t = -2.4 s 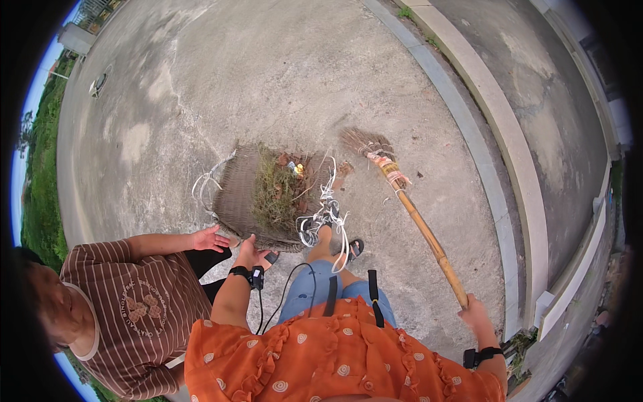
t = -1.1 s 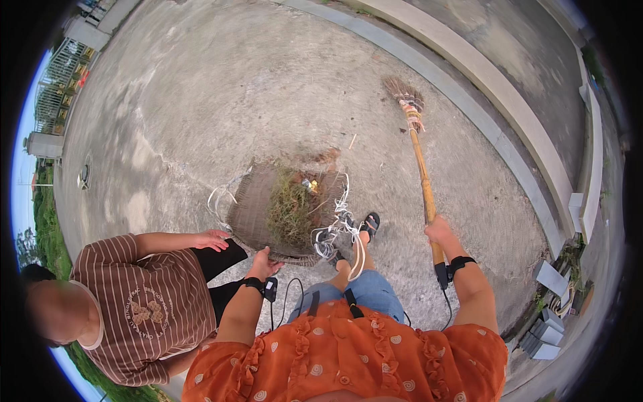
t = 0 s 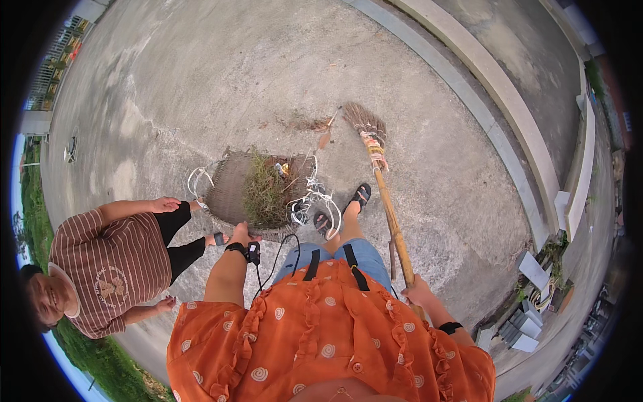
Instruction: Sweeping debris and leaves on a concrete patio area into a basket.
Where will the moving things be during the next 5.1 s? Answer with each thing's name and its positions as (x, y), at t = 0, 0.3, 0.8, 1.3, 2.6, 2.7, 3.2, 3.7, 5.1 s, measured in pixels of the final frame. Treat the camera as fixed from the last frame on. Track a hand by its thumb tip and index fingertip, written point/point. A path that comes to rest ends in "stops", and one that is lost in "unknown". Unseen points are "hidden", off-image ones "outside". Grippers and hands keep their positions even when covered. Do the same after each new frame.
woven basket with white ropes: (259, 193) (255, 200) (257, 213) (265, 208) (280, 186) (282, 188) (276, 196) (273, 202) (264, 204)
bamboo-handled broom: (387, 201) (358, 202) (367, 137) (329, 160) (371, 160) (368, 177) (354, 250) (354, 180) (356, 175)
left hand: (243, 222)/(246, 229) (241, 228)/(242, 231) (248, 241)/(253, 243) (259, 236)/(264, 240) (271, 206)/(271, 213) (275, 211)/(274, 216) (275, 219)/(275, 223) (271, 224)/(273, 227) (257, 239)/(260, 240)
right hand: (401, 293)/(407, 283) (393, 300)/(398, 286) (396, 198)/(402, 187) (412, 233)/(413, 215) (411, 258)/(419, 247) (410, 281)/(418, 269) (428, 364)/(434, 348) (424, 302)/(430, 286) (409, 264)/(414, 252)

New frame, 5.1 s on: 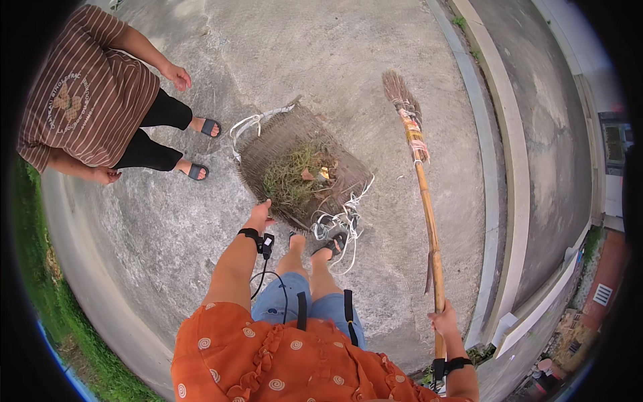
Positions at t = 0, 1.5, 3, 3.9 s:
woven basket with white ropes: (301, 171) (236, 178) (232, 164) (245, 104)
bamboo-handled broom: (425, 196) (342, 199) (308, 239) (303, 368)
left hand: (270, 202)/(268, 206) (210, 219)/(222, 226) (182, 197)/(193, 205) (206, 139)/(220, 150)
right hand: (435, 299)/(442, 289) (356, 294)/(359, 301) (313, 289)/(324, 290) outside

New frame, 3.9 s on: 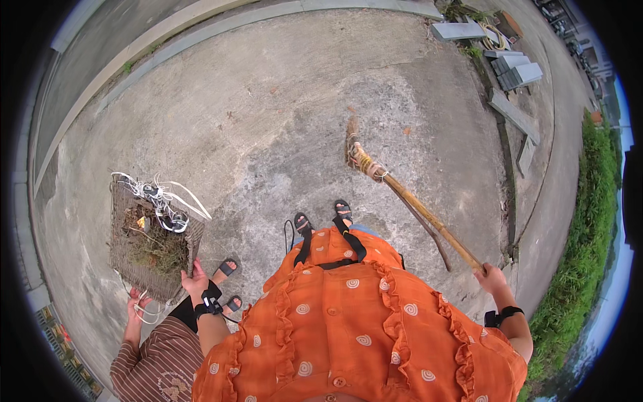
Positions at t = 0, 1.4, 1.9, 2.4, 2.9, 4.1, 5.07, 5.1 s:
woven basket with white ropes: (155, 239) (166, 236) (142, 243) (163, 254) (206, 216) (277, 199) (321, 265) (324, 264)
bamboo-handled broom: (410, 199) (423, 208) (403, 208) (273, 136) (406, 166) (449, 190) (465, 294) (465, 289)
left hand: (179, 269)/(189, 260) (183, 274)/(193, 265) (170, 271)/(180, 265) (187, 292)/(198, 284) (216, 256)/(229, 250) (280, 243)/(294, 246) (314, 290)/(327, 292) (315, 290)/(328, 292)
right hand: (470, 268)/(478, 267) (462, 289)/(467, 293) (451, 275)/(457, 276) (320, 138)/(328, 135) (445, 243)/(449, 247) (466, 232)/(466, 234) (464, 335)/(463, 336) (464, 330)/(464, 331)

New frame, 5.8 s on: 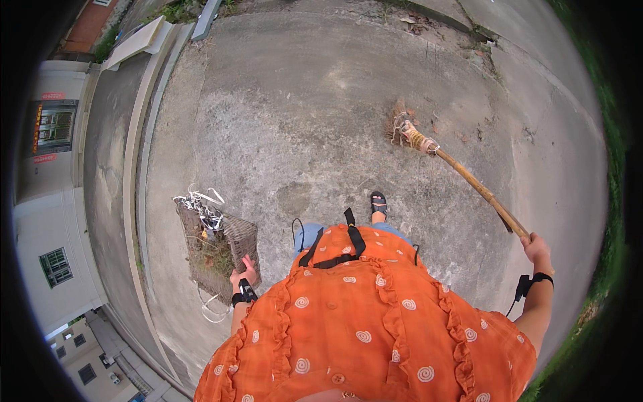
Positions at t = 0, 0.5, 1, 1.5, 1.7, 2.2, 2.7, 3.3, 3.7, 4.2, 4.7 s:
woven basket with white ropes: (216, 249) (215, 210) (198, 230) (224, 272) (229, 271) (261, 215) (300, 217) (380, 267) (415, 282) (458, 317) (501, 274)
bamboo-handled broom: (464, 173) (435, 157) (207, 125) (265, 80) (368, 77) (503, 154) (447, 168) (555, 181) (563, 184) (531, 169) (570, 155)
left hand: (233, 267)/(249, 261) (230, 234)/(242, 228) (215, 257)/(223, 249) (242, 292)/(254, 283) (248, 291)/(260, 281) (273, 248)/(292, 245) (308, 251)/(322, 245) (394, 297)/(405, 288) (429, 308)/(435, 297) (475, 328)/(478, 317) (514, 292)/(514, 282)
right hand: (523, 238)/(530, 240) (519, 240)/(528, 244) (245, 114)/(258, 110) (311, 85)/(325, 86) (428, 118)/(440, 124) (539, 234)/(541, 243) (492, 195)/(496, 193) (586, 218)/(587, 219) (595, 225)/(596, 225) (553, 168)/(551, 162) (599, 182)/(599, 182)

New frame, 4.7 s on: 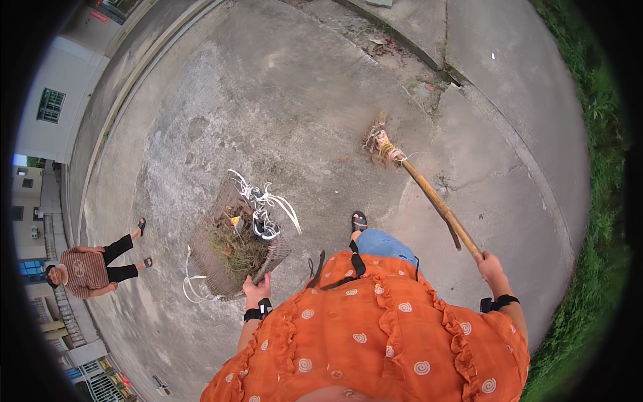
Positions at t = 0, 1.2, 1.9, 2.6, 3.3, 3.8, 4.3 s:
woven basket with white ropes: (238, 241) (330, 300) (338, 319) (341, 319) (338, 305) (332, 305) (338, 295)
bamboo-handled broom: (424, 186) (475, 202) (444, 179) (452, 148) (493, 225) (488, 233) (477, 244)
left hand: (246, 277)/(258, 272) (351, 323)/(359, 314) (362, 338)/(367, 330) (361, 341)/(369, 333) (355, 325)/(361, 318) (347, 328)/(354, 322) (350, 317)/(359, 311)
right hand: (476, 254)/(480, 259) (531, 240)/(532, 241) (487, 217)/(488, 220) (473, 180)/(472, 186) (511, 262)/(506, 271) (499, 262)/(495, 271) (496, 274)/(494, 277)

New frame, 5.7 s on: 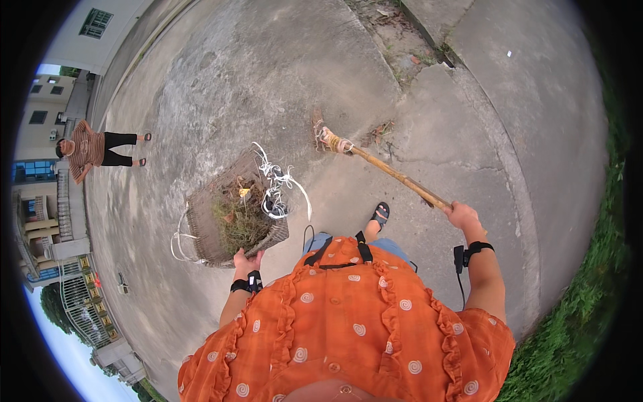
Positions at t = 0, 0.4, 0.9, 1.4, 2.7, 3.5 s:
woven basket with white ropes: (236, 213) (239, 218) (238, 223) (250, 208) (245, 220) (267, 218)
bamboo-handled broom: (384, 167) (429, 166) (360, 163) (446, 93) (445, 139) (379, 175)
left hand: (241, 246)/(252, 246) (242, 253)/(253, 251) (246, 253)/(260, 250) (264, 235)/(279, 234) (249, 253)/(261, 256) (267, 243)/(273, 243)
right hand: (446, 210)/(454, 210) (502, 228)/(509, 230) (410, 149)/(420, 147) (510, 91)/(516, 94) (449, 193)/(452, 196) (411, 238)/(417, 230)

